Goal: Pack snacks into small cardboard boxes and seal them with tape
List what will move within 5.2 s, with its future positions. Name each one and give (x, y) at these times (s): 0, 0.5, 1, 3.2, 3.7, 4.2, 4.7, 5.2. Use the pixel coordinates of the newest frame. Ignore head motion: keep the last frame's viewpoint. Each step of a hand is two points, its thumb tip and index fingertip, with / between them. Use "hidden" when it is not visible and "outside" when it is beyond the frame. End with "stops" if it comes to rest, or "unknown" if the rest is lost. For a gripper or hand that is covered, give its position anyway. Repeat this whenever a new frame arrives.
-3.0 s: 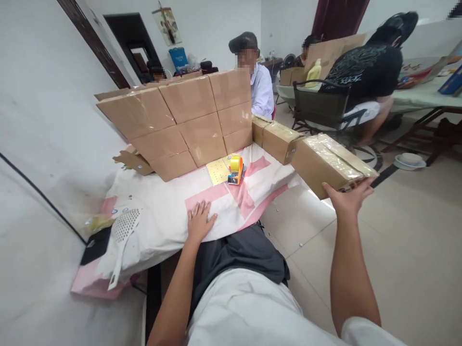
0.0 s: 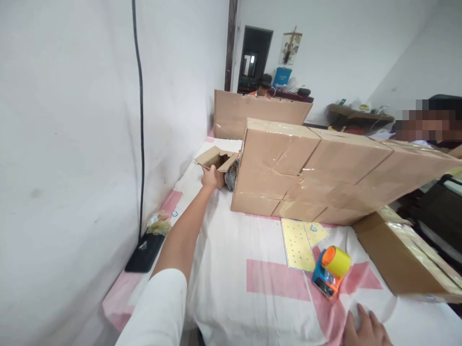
small cardboard box with open flaps: (218, 165) (201, 195) (214, 223) (237, 230) stops
green and clear snack bags: hidden (215, 160) (215, 160) (213, 158) (204, 156) (241, 194) (299, 279) (334, 306)
left hand: (219, 177)/(215, 170) (179, 229)/(183, 221) (180, 253)/(187, 253) (212, 159)/(207, 157) (197, 161)/(188, 159) (217, 201)/(202, 193) (260, 257)/(238, 240) (292, 298)/(268, 264)

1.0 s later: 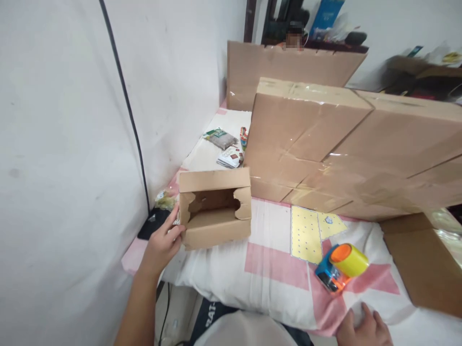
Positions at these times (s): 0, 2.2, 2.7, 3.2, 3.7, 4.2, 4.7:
small cardboard box with open flaps: (215, 208) (243, 217) stops
green and clear snack bags: (220, 138) (222, 134) (206, 133) (230, 192) (290, 326) outside (361, 338)
left hand: (179, 233)/(185, 234) (222, 136)/(217, 133) (201, 138)/(192, 135) (211, 190)/(196, 179) (252, 262)/(230, 237) (284, 308)/(263, 267) (311, 279)/(296, 247)

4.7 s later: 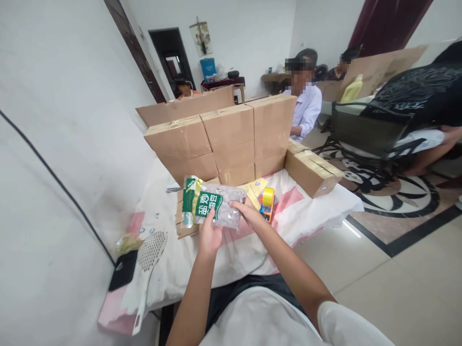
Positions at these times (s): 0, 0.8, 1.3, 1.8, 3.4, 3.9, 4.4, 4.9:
green and clear snack bags: (213, 204) hidden hidden (305, 145) (300, 154) (294, 157) (286, 160) (279, 162)
right hand: (231, 203)/(234, 192) (325, 248)/(324, 247) (308, 210)/(308, 209) stops

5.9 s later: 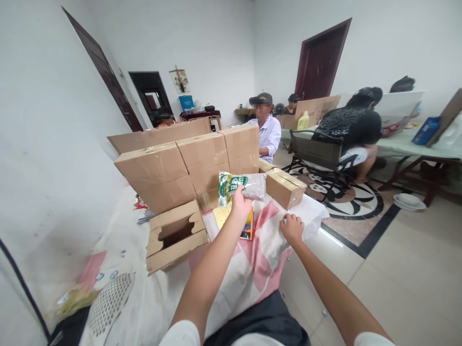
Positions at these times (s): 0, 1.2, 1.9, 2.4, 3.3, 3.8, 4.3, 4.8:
green and clear snack bags: (242, 186) (241, 213) (238, 229) (220, 212) (165, 201) (179, 197) (185, 195) (167, 206)
left hand: (245, 186)/(244, 182) (241, 218)/(239, 212) (245, 234)/(239, 224) (243, 252)/(237, 240) (185, 235)/(183, 242) (150, 243)/(150, 248) (193, 231)/(188, 238) (199, 234)/(198, 221)

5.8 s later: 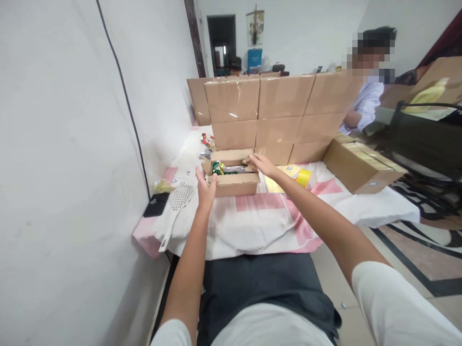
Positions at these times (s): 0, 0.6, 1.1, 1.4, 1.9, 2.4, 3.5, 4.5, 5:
small cardboard box with open flaps: (234, 175) (233, 179) (233, 177) (230, 177) (230, 177) (230, 177) (389, 131) (413, 132) (416, 117)
orange and blue tape dispenser with yellow tape: (302, 180) (302, 180) (302, 187) (303, 187) (299, 189) (296, 192) (292, 192) stops
left hand: (216, 177)/(201, 165) (215, 170)/(212, 158) (244, 179)/(235, 171) (274, 182)/(271, 173) (291, 195)/(292, 196) (270, 193)/(265, 187) (229, 184)/(240, 182) (210, 188)/(217, 187) (208, 189)/(216, 190)
right hand: (250, 157)/(248, 163) (245, 159)/(242, 159) (307, 171)/(305, 171) (299, 175)/(296, 179) (300, 179)/(293, 181) (304, 181)/(303, 184) (389, 136)/outside (402, 136)/outside (387, 144)/(461, 132)

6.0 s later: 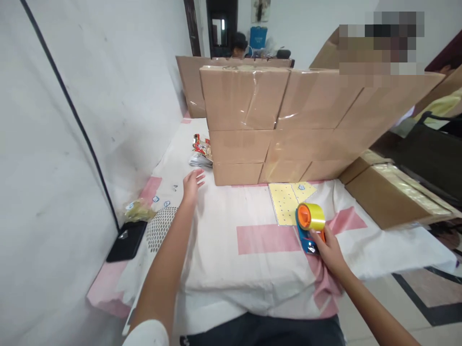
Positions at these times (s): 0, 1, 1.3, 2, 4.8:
red and clear snack bag: (202, 148) (203, 151) (203, 152) (185, 163) (195, 165)

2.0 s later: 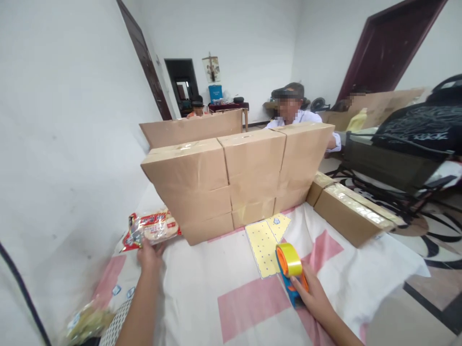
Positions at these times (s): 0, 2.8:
red and clear snack bag: (150, 230) (157, 236)
left hand: (147, 236)/(148, 237) (158, 227)/(162, 230)

